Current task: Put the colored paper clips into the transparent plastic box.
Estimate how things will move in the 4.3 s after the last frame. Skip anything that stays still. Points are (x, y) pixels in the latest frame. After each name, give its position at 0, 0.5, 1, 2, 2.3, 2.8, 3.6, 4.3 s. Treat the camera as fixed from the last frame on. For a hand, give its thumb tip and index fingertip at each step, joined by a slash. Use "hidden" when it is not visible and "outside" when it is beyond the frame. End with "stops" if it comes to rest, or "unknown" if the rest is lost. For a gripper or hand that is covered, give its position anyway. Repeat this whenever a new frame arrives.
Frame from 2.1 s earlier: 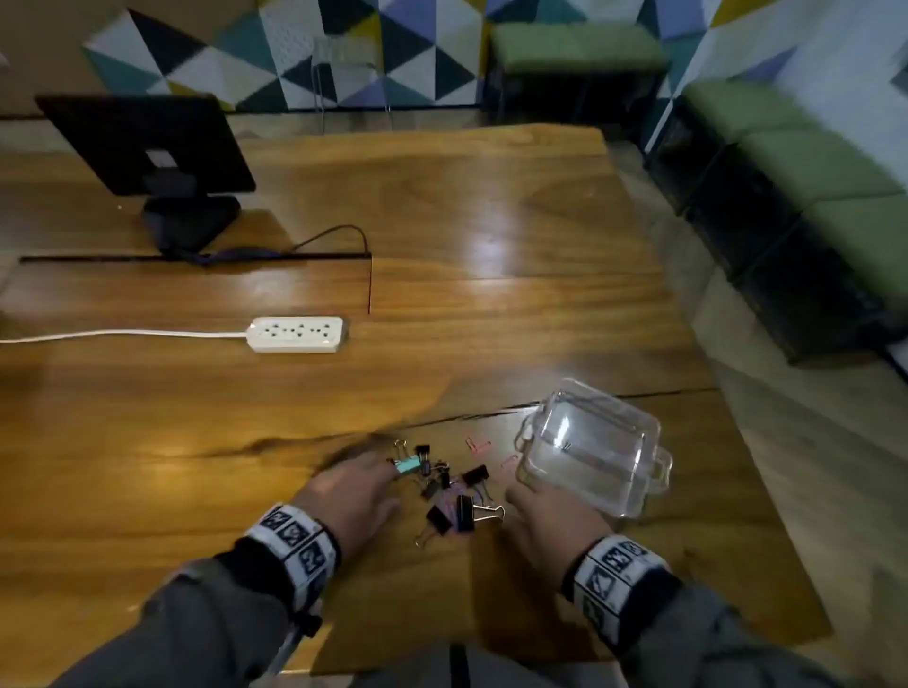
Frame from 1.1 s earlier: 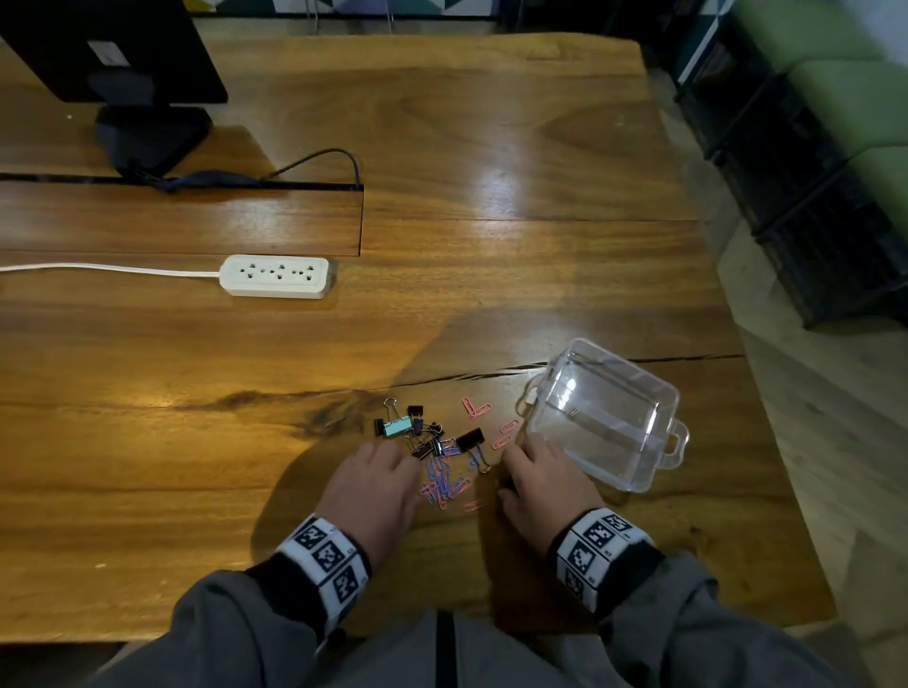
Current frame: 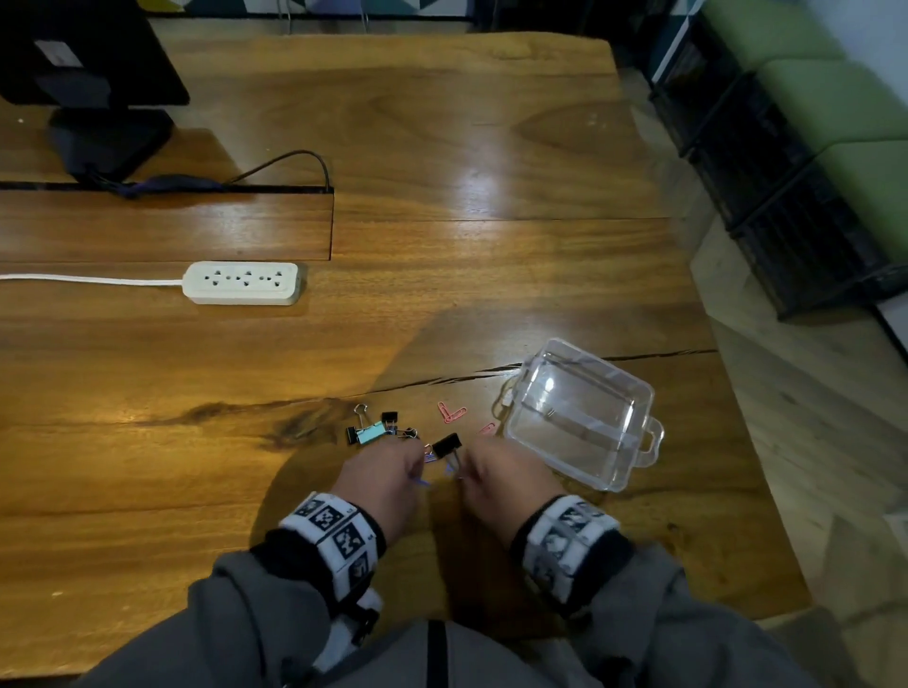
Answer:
pink and blue paper clips: hidden (561, 438) (580, 426) stops
left hand: (408, 474)/(419, 480) (507, 417)/(519, 425) (419, 480)/(412, 464) (419, 490)/(431, 469) (420, 487)/(434, 472) (530, 420)/(542, 424) (399, 506)/(403, 482) (404, 515)/(421, 489)
right hand: (465, 469)/(466, 473) (570, 437)/(574, 441) (493, 455)/(474, 415) (481, 445)/(472, 430) (475, 447)/(471, 436) (580, 426)/(594, 425) (469, 421)/(440, 396) (467, 417)/(466, 410)

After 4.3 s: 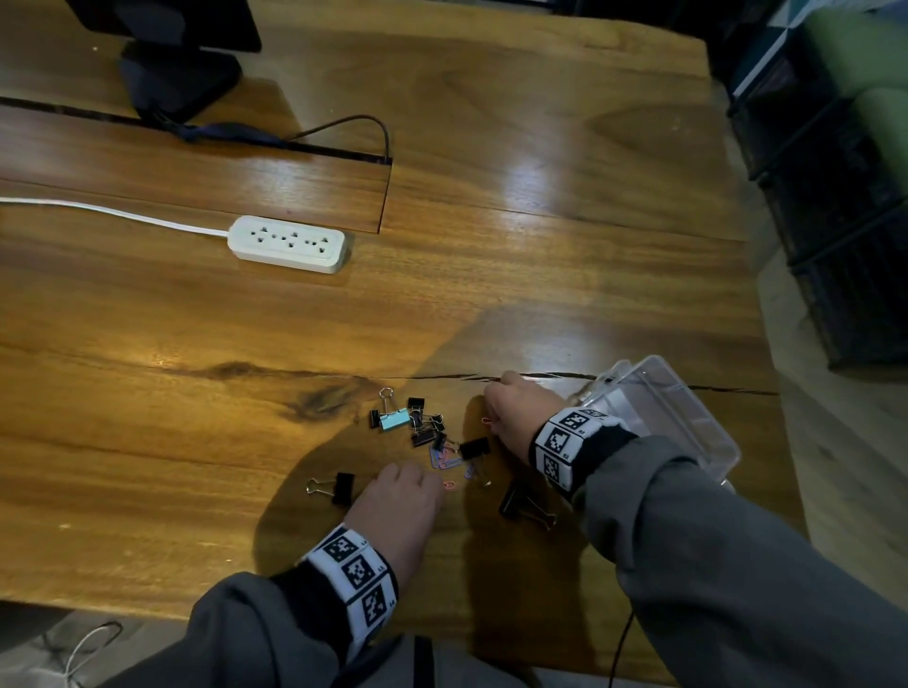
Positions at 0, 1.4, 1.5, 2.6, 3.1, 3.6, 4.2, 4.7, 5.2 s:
medium black binder clip: (474, 448) (474, 448) (474, 448) (467, 454) (495, 433) (508, 425) stops
left hand: (415, 511)/(436, 487) (527, 422)/(529, 429) (449, 435)/(451, 445) (431, 473)/(447, 464) (430, 449)/(432, 444) (428, 466)/(428, 468) (413, 449)/(419, 463) (439, 440)/(435, 442) (427, 456)/(422, 465)
right hand: (495, 420)/(495, 413) (554, 536)/(556, 527) (517, 522)/(516, 507) (470, 459)/(461, 446) (488, 439)/(492, 420) (458, 487)/(440, 451) (448, 467)/(433, 448) (459, 465)/(459, 455) (594, 443)/(602, 448)

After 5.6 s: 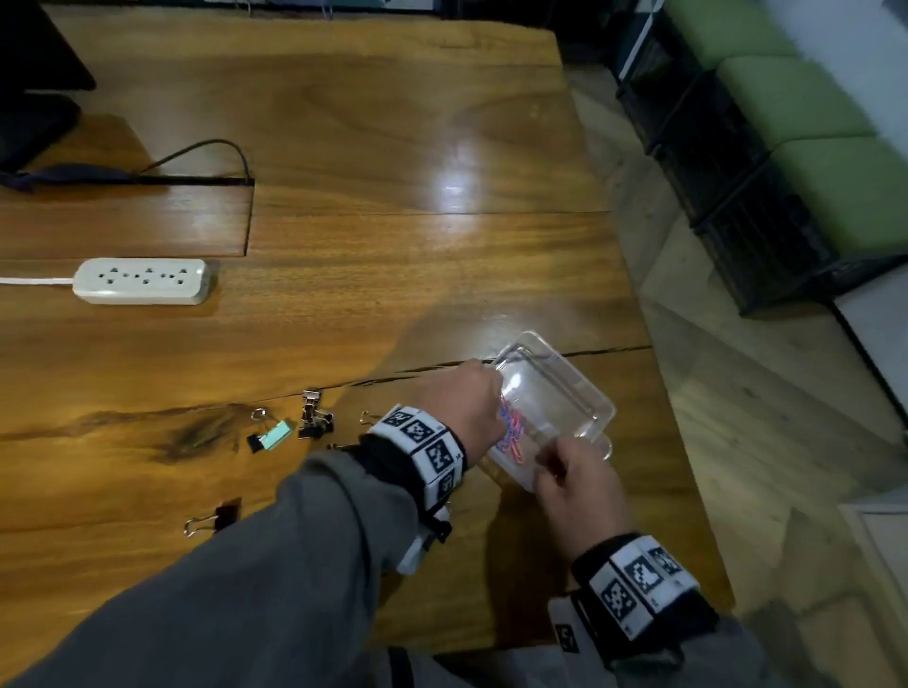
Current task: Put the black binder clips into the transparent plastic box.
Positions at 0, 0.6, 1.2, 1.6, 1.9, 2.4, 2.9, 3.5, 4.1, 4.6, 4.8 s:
transparent plastic box: (543, 407) (543, 407) (543, 407) (543, 407) (543, 407) (543, 407) (543, 407) (543, 407) (543, 407) (515, 414) (519, 415)
large black binder clip: (410, 497) (410, 497) (410, 497) (408, 501) (407, 503) hidden hidden hidden hidden hidden (525, 382)
medium black binder clip: (395, 423) (395, 423) (395, 423) (395, 423) (395, 423) (395, 423) (395, 422) hidden hidden (401, 390) (401, 390)
left hand: (490, 411)/(490, 413) (317, 464)/(307, 473) (372, 467)/(378, 461) (476, 412)/(472, 414) (264, 495)/(257, 458) (246, 516)/(246, 500) (233, 515)/(252, 492) (287, 445)/(282, 405) (278, 441)/(290, 412) (269, 441)/(261, 430) (271, 435)/(261, 427)
right hand: (536, 469)/(536, 467) (439, 480)/(430, 461) (457, 469)/(451, 464) (529, 440)/(534, 429) (402, 517)/(396, 476) (397, 448)/(397, 454) (376, 438)/(394, 410) (338, 453)/(334, 431) (340, 454)/(336, 440) (521, 384)/(537, 373) (511, 390)/(530, 383)

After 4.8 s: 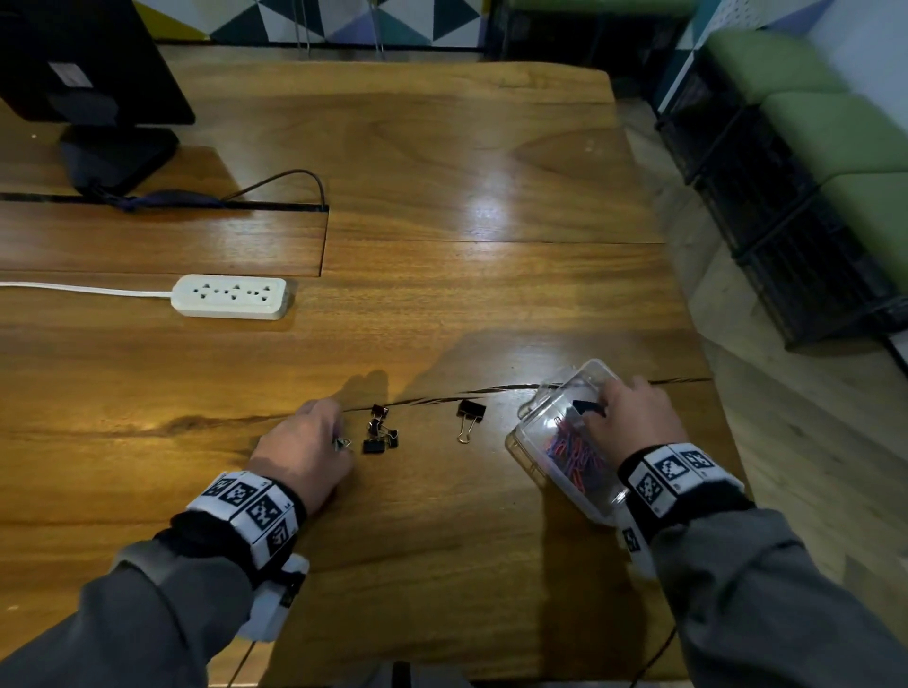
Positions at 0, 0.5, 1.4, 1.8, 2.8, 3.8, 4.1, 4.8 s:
transparent plastic box: (582, 441) (499, 443) (489, 422) stops
teal binder clip: (340, 444) (436, 409) (505, 422) (505, 422) (505, 422) (505, 422) (505, 422) hidden
large black binder clip: (587, 409) (492, 404) (489, 393) stops
cluster of small black binder clips: (377, 433) (377, 433) (377, 433) (377, 433) (388, 422) (381, 419) (418, 409) (511, 383)
left hand: (346, 447)/(341, 438) (442, 416)/(435, 403) (340, 434)/(339, 397) (339, 452)/(341, 441) (373, 439)/(373, 420) (381, 385)/(368, 397) (382, 388)/(371, 401) (462, 373)/(439, 372)
right hand: (574, 416)/(594, 409) (484, 434)/(481, 421) (493, 524)/(488, 489) (396, 451)/(388, 424) (425, 444)/(403, 408) (380, 430)/(381, 410) (387, 435)/(394, 417) (499, 390)/(505, 395)

